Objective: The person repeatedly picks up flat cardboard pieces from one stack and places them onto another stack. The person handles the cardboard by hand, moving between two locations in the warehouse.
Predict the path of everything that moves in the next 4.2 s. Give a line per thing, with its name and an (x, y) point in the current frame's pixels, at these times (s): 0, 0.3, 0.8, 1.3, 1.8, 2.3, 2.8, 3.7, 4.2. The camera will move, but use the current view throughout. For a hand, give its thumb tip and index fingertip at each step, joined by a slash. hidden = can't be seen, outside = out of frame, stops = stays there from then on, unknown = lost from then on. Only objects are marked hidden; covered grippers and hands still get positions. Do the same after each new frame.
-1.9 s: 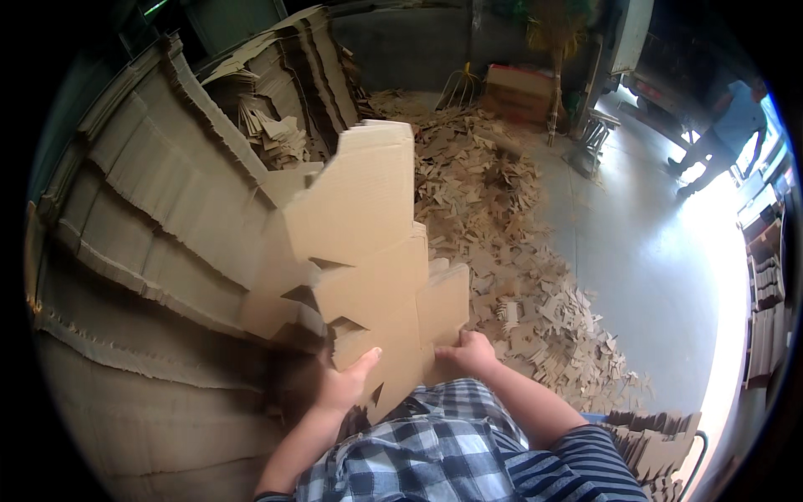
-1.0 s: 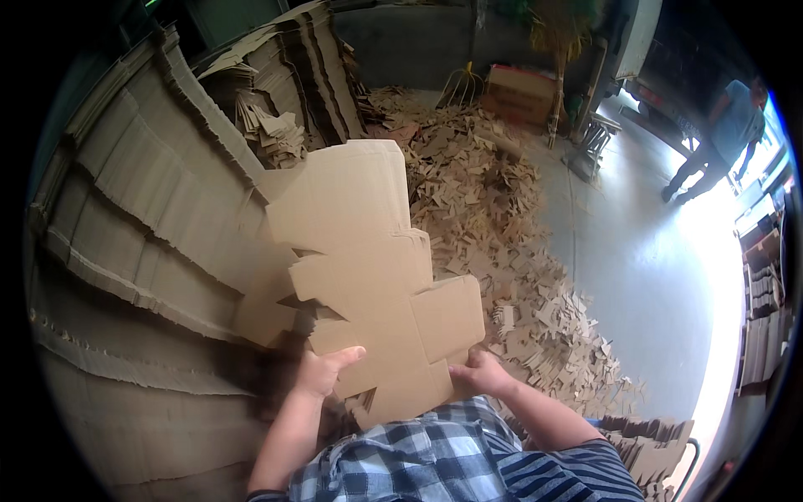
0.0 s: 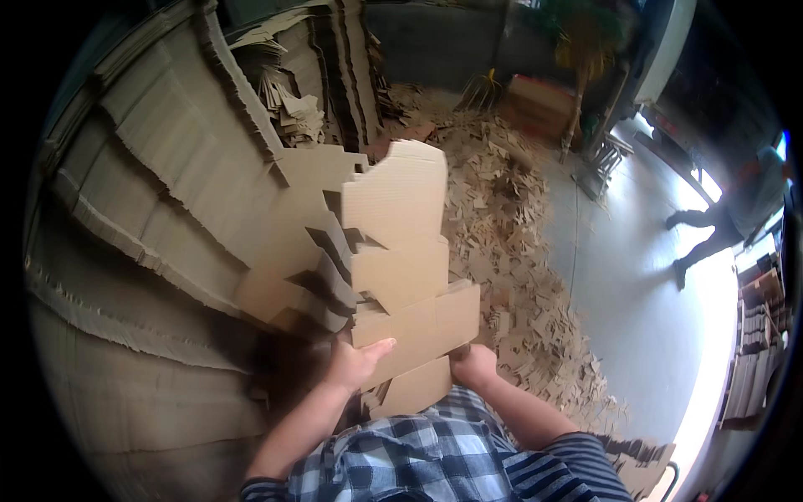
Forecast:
bundle of die-cut cardboard blanks: (401, 279) (365, 262) (86, 345) hidden outside outside outside hidden hidden
left hand: (386, 342)/(381, 326) (350, 340)/(350, 318) (224, 451)/(187, 400) unknown
right hand: (456, 362)/(465, 355) (509, 354)/(516, 335) (294, 358)/(283, 298) outside outside (182, 495)/(183, 486) (197, 501)/(202, 494) (227, 474)/(208, 446) (427, 463)/(437, 444)

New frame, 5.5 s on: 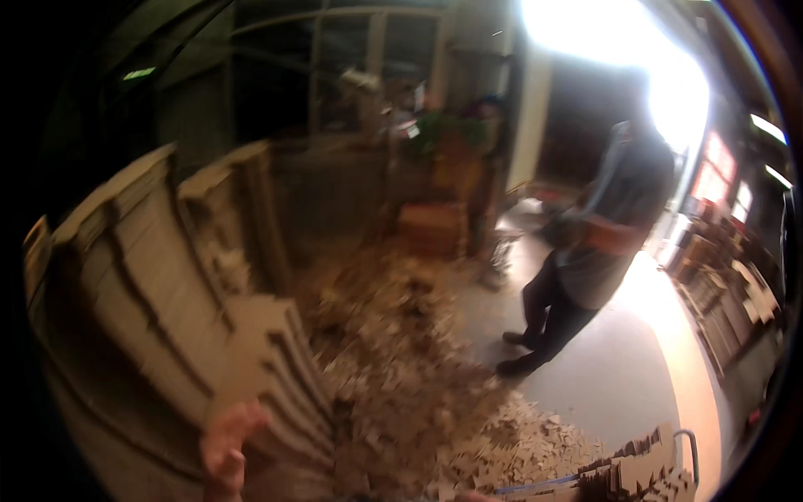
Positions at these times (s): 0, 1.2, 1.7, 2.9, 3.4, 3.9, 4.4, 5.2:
bundle of die-cut cardboard blanks: (115, 192) (110, 201) (106, 207) (122, 205) (118, 205) (142, 214) (169, 210) (208, 315)
left hand: (233, 454)/(235, 408) (154, 473)/(144, 459) (140, 420)/(134, 406) (113, 293)/(94, 262) (114, 295)/(95, 263) (113, 276)/(128, 274) (145, 284)/(149, 267) (215, 457)/(158, 381)
right hand: (446, 501)/(447, 495) (94, 247)/(96, 222) (105, 256)/(103, 217) (139, 178)/(164, 189) (123, 212)/(127, 222) (204, 223)/(196, 248) (232, 320)/(218, 309) (340, 444)/(316, 416)

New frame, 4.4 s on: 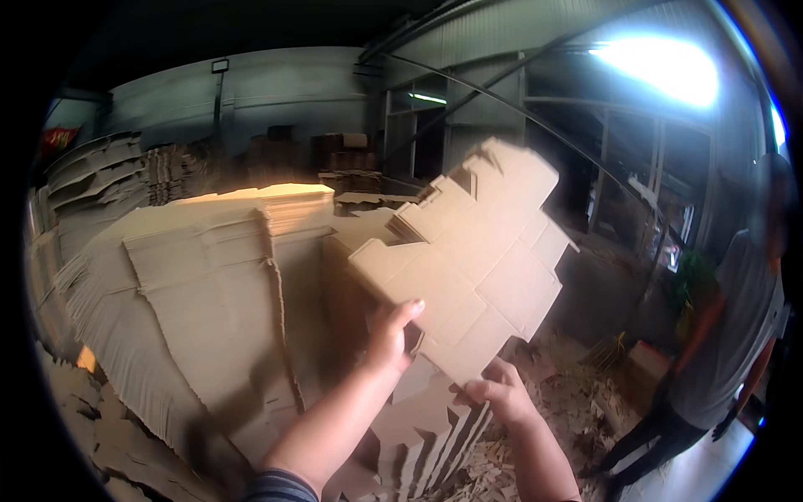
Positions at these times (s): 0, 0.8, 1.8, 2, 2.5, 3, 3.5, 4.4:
bundle of die-cut cardboard blanks: (467, 257) (459, 362) (437, 457) (453, 453) (493, 472) (452, 461) (501, 478) (466, 487)
left hand: (418, 304)/(425, 290) (379, 457)/(379, 377) (371, 496)/(378, 473) (387, 499)/(395, 473) outside/(424, 497) (395, 490)/(406, 471) outside/(421, 497) outside/(404, 492)
right hand: (478, 378)/(464, 358) outside/(463, 476) outside outside outside outside outside outside

